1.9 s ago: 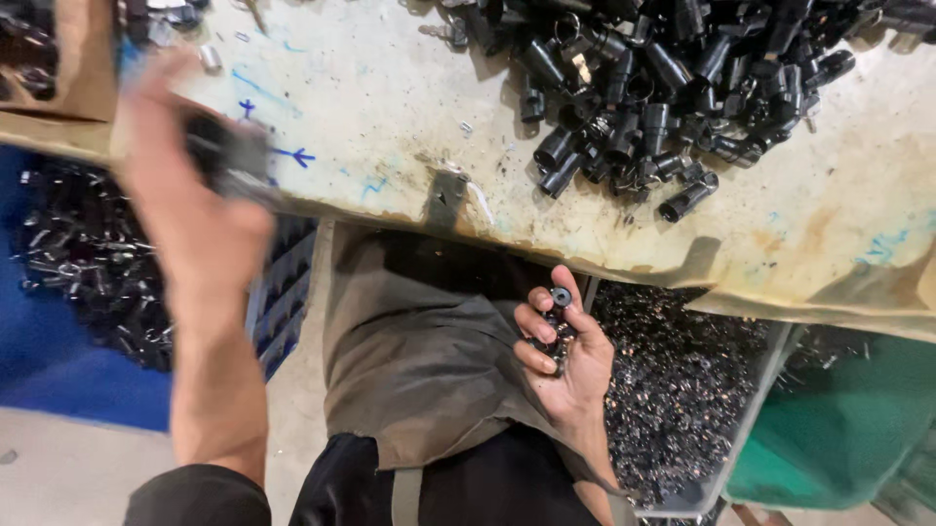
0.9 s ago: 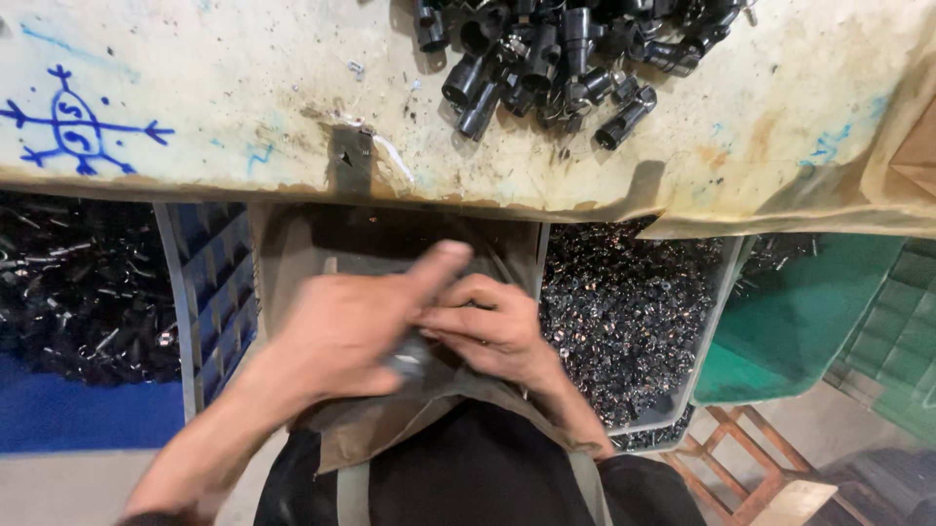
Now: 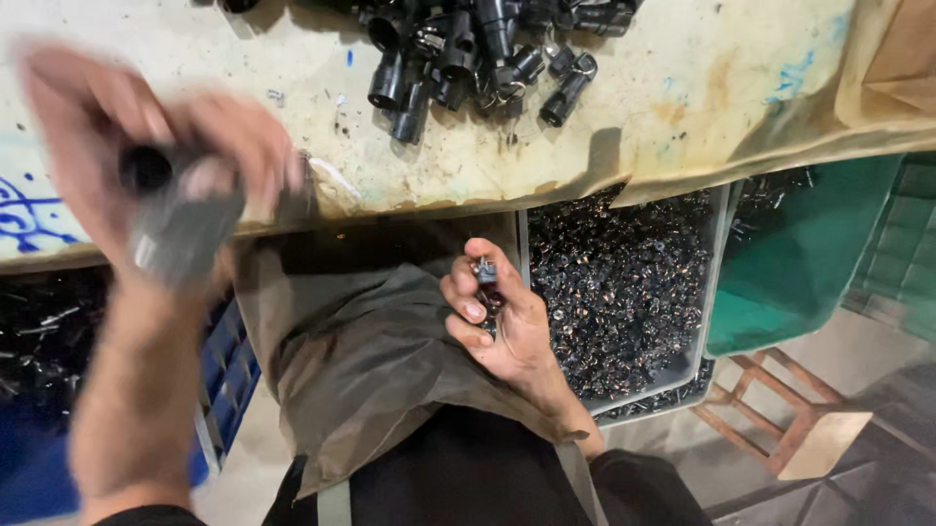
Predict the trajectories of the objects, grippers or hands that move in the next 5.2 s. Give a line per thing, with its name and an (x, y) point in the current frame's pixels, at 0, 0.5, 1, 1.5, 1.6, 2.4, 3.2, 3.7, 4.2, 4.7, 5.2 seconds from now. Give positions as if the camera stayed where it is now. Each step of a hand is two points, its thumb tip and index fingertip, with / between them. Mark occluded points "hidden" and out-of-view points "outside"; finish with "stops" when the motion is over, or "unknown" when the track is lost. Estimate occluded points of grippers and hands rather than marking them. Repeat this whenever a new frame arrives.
handful of small black switch inserts: (486, 289) (490, 332) (476, 299) (486, 291) (494, 294) hidden (491, 272) (471, 295) (480, 266) (489, 239) (507, 262)
black lock barrel with keys: (149, 168) (421, 320) hidden hidden hidden hidden hidden hidden hidden hidden hidden
black lock barrel with keys: hidden hidden hidden hidden hidden (214, 65) outside (380, 293) hidden hidden hidden
left hand: (370, 228)/(358, 185) (437, 336)/(430, 242) (314, 349)/(242, 253) unknown
right hand: (507, 266)/(480, 257) (441, 325)/(454, 308) (455, 293)/(447, 266) (504, 267)/(473, 253) (514, 268)/(483, 256) (439, 332)/(441, 317) (514, 261)/(476, 234) (496, 291)/(476, 263) (442, 347)/(439, 329) (492, 240)/(483, 205) (524, 254)/(498, 226)

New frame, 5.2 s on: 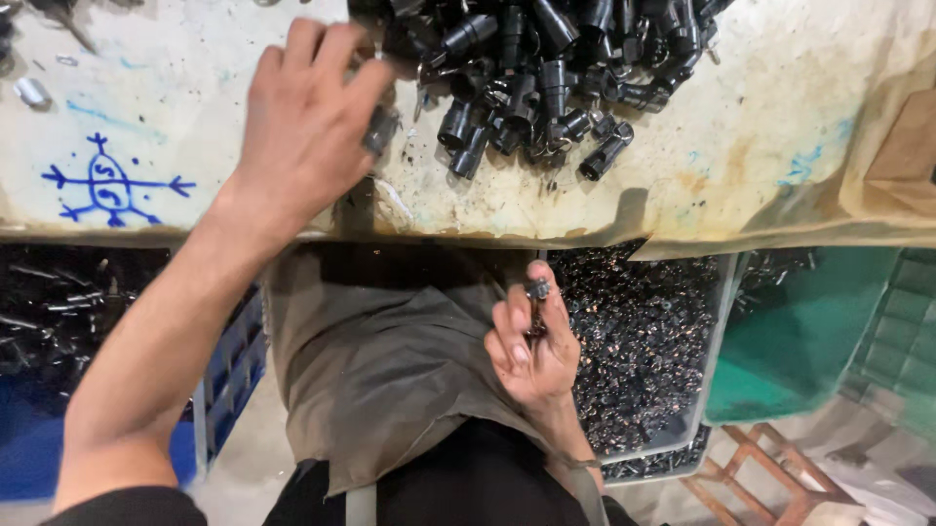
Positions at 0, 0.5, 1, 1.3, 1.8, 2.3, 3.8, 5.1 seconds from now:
handful of small black switch inserts: (537, 300) (543, 301) (518, 333) (520, 328) (523, 320) (527, 312) (531, 271) hidden
black lock barrel with keys: hidden (348, 81) (435, 331) (457, 339) hidden hidden hidden hidden
black lock barrel with keys: hidden hidden hidden hidden hidden hidden (419, 129) (465, 359)
left hand: (356, 112)/(377, 74) (310, 107)/(328, 79) (456, 362)/(463, 319) (460, 366)/(484, 270) (307, 338)/(272, 255) (419, 74)/(449, 37) (266, 343)/(184, 266) (467, 386)/(512, 274)
right hand: (552, 295)/(532, 266) (561, 301)/(553, 271) (528, 340)/(549, 317) (472, 347)/(484, 334) (488, 310)/(484, 277) (550, 307)/(527, 278) (516, 281)/(520, 251) (467, 362)/(481, 345)

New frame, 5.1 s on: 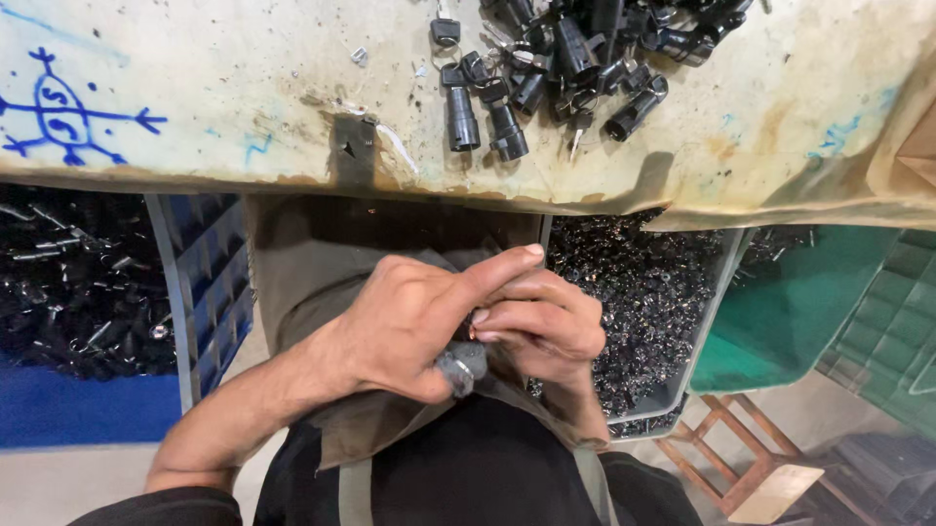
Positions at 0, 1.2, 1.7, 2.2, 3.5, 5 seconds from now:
handful of small black switch inserts: hidden hidden hidden (595, 288) (682, 303) (521, 368)
pile of black lock barrels with keys: (592, 58) (592, 58) (599, 24) outside (422, 19) (422, 19)
left hand: (470, 356)/(529, 239) (357, 334)/(375, 244) (583, 217)/(645, 128) (497, 58)/(540, 23) unknown
right hand: (470, 330)/(487, 314) (444, 310)/(438, 292) (547, 247)/(608, 229) (585, 260)/(606, 241) (720, 282)/(725, 264) (470, 339)/(480, 338)

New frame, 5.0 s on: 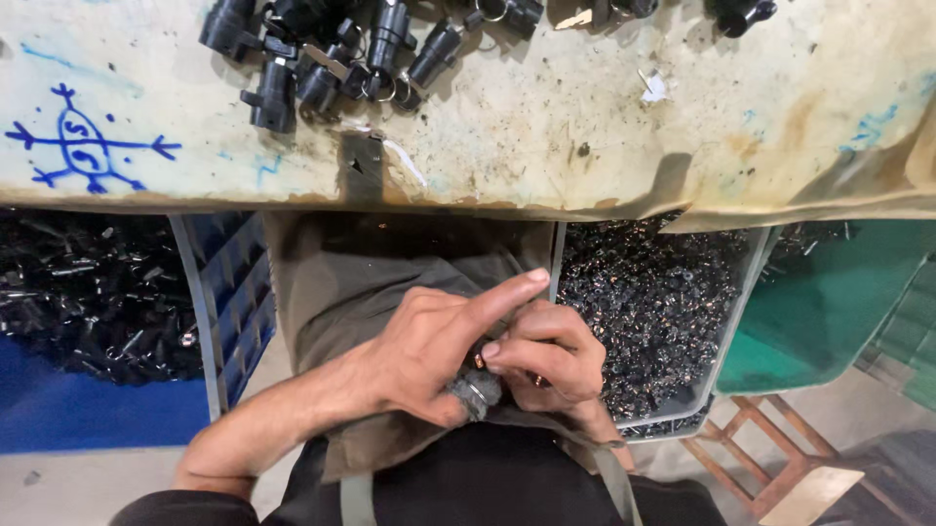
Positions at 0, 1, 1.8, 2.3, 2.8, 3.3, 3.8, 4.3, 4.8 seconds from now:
handful of small black switch inserts: (535, 377) (560, 269) (525, 290) (541, 289) (516, 279) (503, 272) (506, 280) (510, 287) (513, 295)
black lock barrel with keys: (273, 92) (273, 92) (387, 268) (468, 355) (432, 276) hidden hidden hidden hidden
left hand: (472, 392)/(528, 267) (196, 306)/(83, 258) (397, 307)/(427, 243) (529, 446)/(537, 443) (431, 327)/(449, 259) (42, 131)/outside (472, 343)/(500, 226) (432, 371)/(498, 256) (318, 124)/(268, 51)
right hand: (483, 348)/(493, 347) (590, 259)/(566, 223) (548, 273)/(524, 249) (567, 276)/(535, 263) (505, 279)/(502, 265) (525, 255)/(502, 217) (477, 345)/(502, 314) (475, 347)/(472, 333) (536, 256)/(511, 283)

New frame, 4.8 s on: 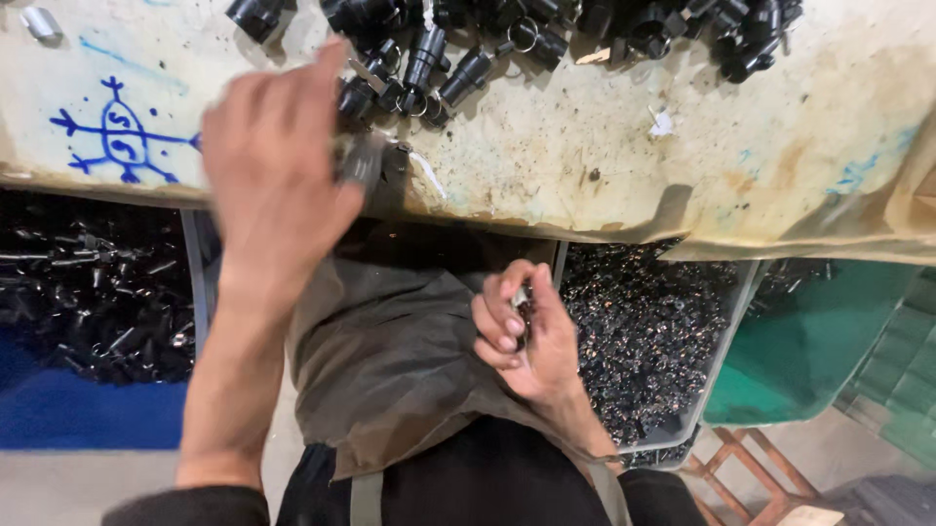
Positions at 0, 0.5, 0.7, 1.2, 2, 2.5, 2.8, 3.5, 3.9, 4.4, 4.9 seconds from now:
handful of small black switch inserts: (521, 310) (529, 302) (526, 302) (562, 272) (491, 325) (543, 284) (568, 264) (551, 289) (567, 298) (588, 311) (544, 309)
black lock barrel with keys: (355, 99) (377, 280) (474, 321) (432, 289) (474, 330) hidden hidden hidden hidden hidden hidden
black lock barrel with keys: (256, 15) (256, 15) (256, 15) (256, 15) (256, 15) (256, 15) (256, 15) (359, 282) (489, 346) hidden hidden
black lock barrel with keys: hidden (348, 24) (348, 24) (348, 24) (348, 24) (348, 24) (348, 24) (348, 24) (348, 24) (348, 24) (328, 42)
left hand: (351, 133)/(316, 63) (410, 305)/(407, 259) (514, 332)/(502, 286) (476, 290)/(449, 255) (481, 359)/(523, 255) (446, 381)/(518, 266) (204, 291)/(92, 223) (425, 291)/(391, 247) (474, 379)/(534, 264) (303, 335)/(256, 232) (301, 78)/(304, 16)
right hand: (545, 274)/(520, 298) (556, 289)/(534, 272) (544, 285)/(528, 267) (604, 232)/(569, 200) (489, 347)/(515, 325) (477, 351)/(474, 341) (587, 271)/(571, 238) (572, 300)/(555, 260) (493, 350)/(508, 339) (584, 295)/(583, 281) (566, 315)/(535, 289)

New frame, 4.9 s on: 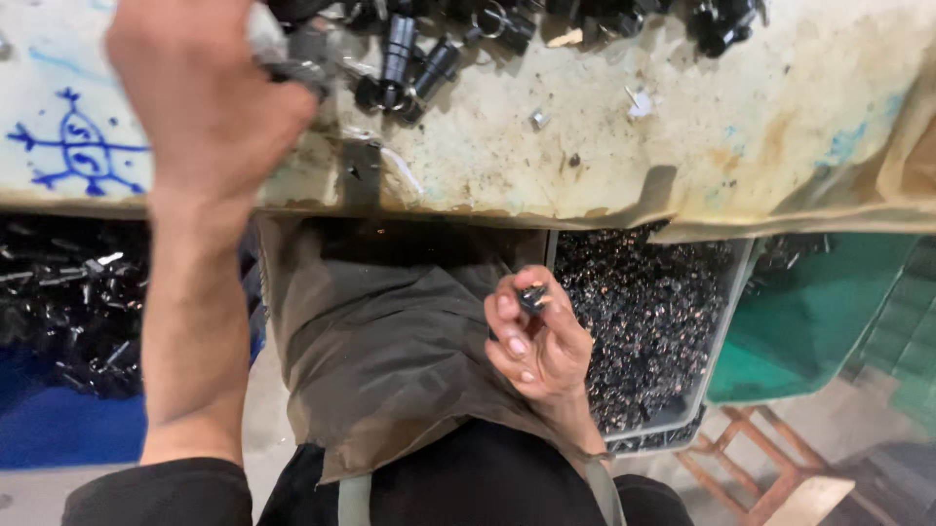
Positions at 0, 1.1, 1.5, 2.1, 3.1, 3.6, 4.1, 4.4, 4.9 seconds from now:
handful of small black switch inserts: (531, 300) (602, 275) (628, 266) (543, 293) hidden hidden hidden hidden hidden
black lock barrel with keys: (434, 69) (434, 69) (434, 69) (444, 87) (475, 336) (472, 336) hidden hidden hidden
black lock barrel with keys: (398, 51) (398, 51) (398, 51) (398, 51) (398, 51) (398, 51) (398, 51) (398, 51) (290, 88)
left hand: (267, 78)/(262, 12) (434, 400)/(519, 282) (204, 308)/(86, 242) (433, 144)/(427, 92) (452, 384)/(517, 252) (450, 399)/(520, 252) (299, 347)/(296, 253) (194, 264)/(120, 221) (356, 96)/(320, 64)
right hand: (553, 304)/(520, 280) (482, 361)/(478, 347) (648, 263)/(648, 233) (566, 274)/(524, 261) (477, 346)/(487, 328) (477, 342)/(483, 330) (642, 284)/(658, 261) (578, 261)/(628, 263) (668, 305)/(667, 291)

